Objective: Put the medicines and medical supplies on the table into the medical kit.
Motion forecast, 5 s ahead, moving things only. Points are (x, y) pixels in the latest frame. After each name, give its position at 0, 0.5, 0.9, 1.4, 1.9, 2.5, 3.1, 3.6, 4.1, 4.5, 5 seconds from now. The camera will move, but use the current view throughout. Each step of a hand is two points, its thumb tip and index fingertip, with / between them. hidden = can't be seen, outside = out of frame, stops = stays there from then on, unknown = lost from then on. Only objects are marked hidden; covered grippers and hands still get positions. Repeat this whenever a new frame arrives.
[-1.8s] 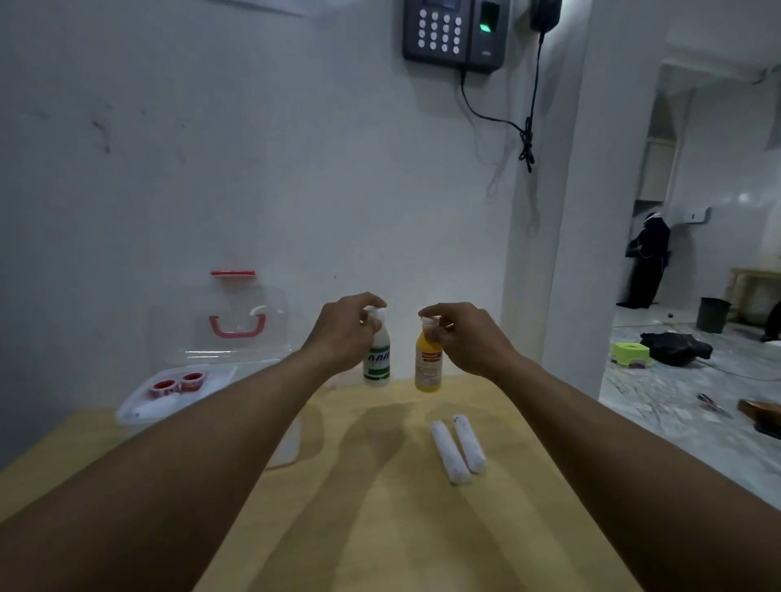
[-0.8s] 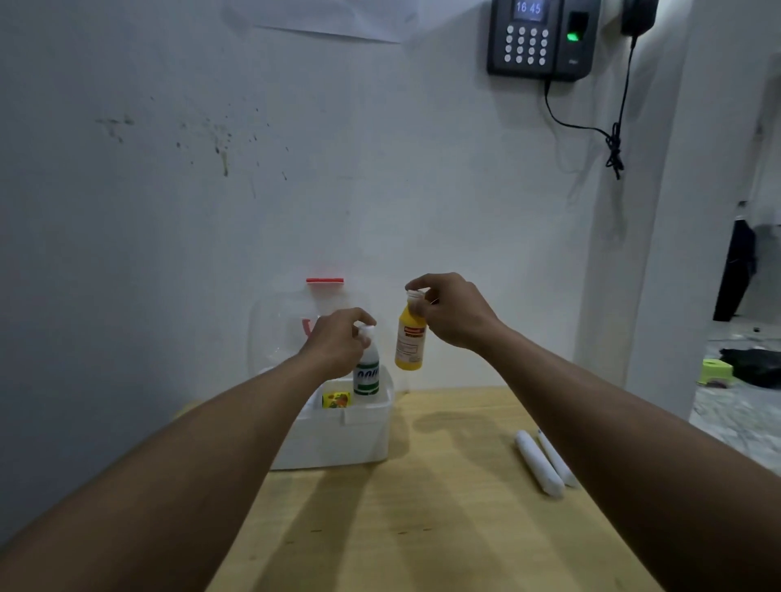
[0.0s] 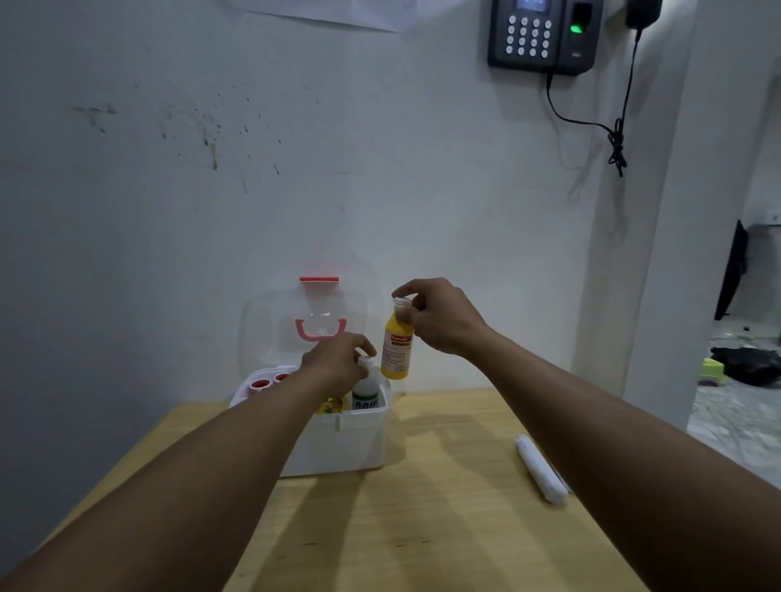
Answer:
yellow bottle with white cap: (397, 343) (367, 363) (374, 390) (367, 391) stops
white gauze roll: (541, 470) (541, 470) (541, 470) (541, 470) (541, 470) (541, 470) (535, 475) (527, 458) (450, 368) (370, 345) (345, 363)
white gauze roll: (562, 466) (562, 466) (562, 466) (562, 466) (562, 466) (562, 466) (578, 473) (574, 450) (502, 388) (416, 351) (379, 367)
left hand: (368, 372)/(373, 349) (336, 354)/(338, 330) (334, 353)/(337, 331) (351, 342)/(354, 322) (480, 358)/(475, 336) (532, 441)/(535, 432) (534, 449)/(516, 432) (537, 434)/(513, 413) (454, 357)/(459, 330) (372, 331)/(375, 293) (340, 352)/(350, 324)
right hand: (400, 308)/(394, 292) (367, 323)/(362, 310) (373, 372)/(364, 356) (392, 354)/(388, 338) (522, 380)/(515, 356) (554, 445)/(543, 434) (565, 457)/(568, 442) (568, 431)/(571, 412) (501, 373)/(494, 341) (416, 340)/(413, 308) (379, 355)/(380, 329)

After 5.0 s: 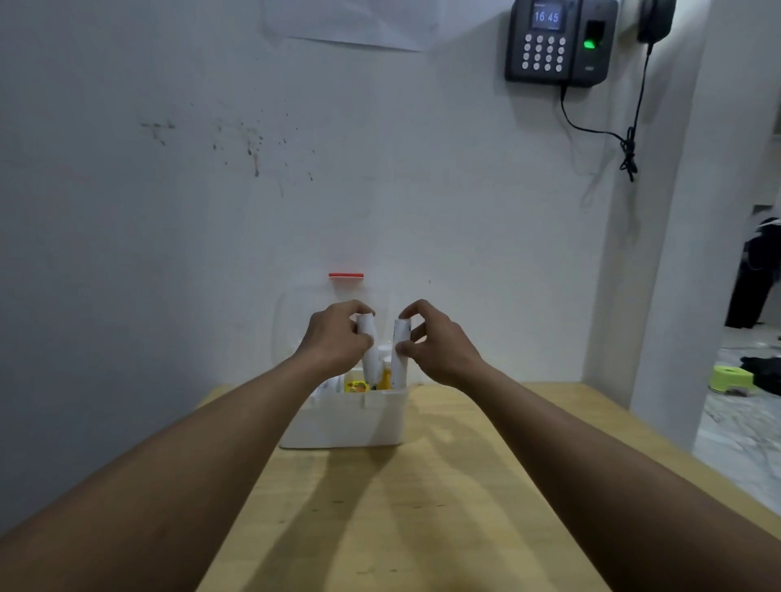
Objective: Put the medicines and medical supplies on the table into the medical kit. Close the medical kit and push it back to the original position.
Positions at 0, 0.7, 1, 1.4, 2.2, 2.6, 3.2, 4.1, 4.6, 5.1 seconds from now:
white gauze roll: (370, 349) (371, 375) (372, 378) (375, 382) (376, 384) (376, 384) (376, 384) hidden hidden hidden
white gauze roll: (400, 353) (396, 379) (399, 381) (398, 381) (396, 383) (396, 383) (396, 383) hidden hidden hidden
left hand: (366, 338)/(375, 314) (375, 366)/(378, 351) (379, 376)/(380, 361) (381, 377)/(378, 374) (332, 293)/(323, 267) (311, 280)/(301, 265) (300, 295)/(294, 285) (312, 348)/(295, 360) (321, 384)/(299, 354) (331, 410)/(297, 354)
right hand: (400, 342)/(401, 319) (415, 369)/(394, 374) (420, 372)/(397, 372) (422, 371)/(397, 372) (386, 295)/(399, 278) (388, 289)/(395, 282) (395, 298)/(395, 293) (380, 351)/(393, 359) (351, 384)/(384, 349) (349, 416)/(381, 354)

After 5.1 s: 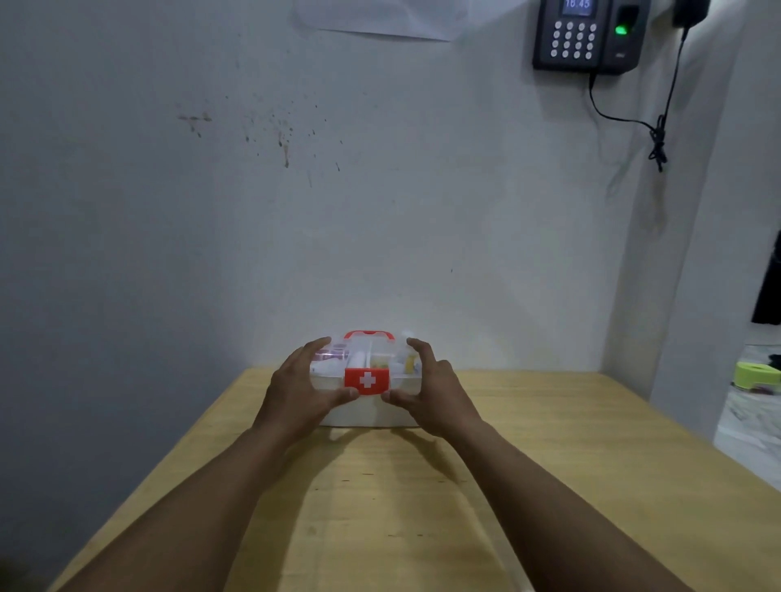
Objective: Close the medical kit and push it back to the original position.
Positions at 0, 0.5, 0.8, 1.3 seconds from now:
white medical kit with clear lid and red latch: (367, 382) (366, 381) (373, 380) (431, 369)
left hand: (359, 390)/(326, 338) (343, 397)/(309, 336) (349, 394)/(318, 337) (412, 380)/(382, 324)
right hand: (376, 396)/(406, 340) (395, 403)/(418, 335) (413, 398)/(429, 338) (471, 384)/(485, 329)

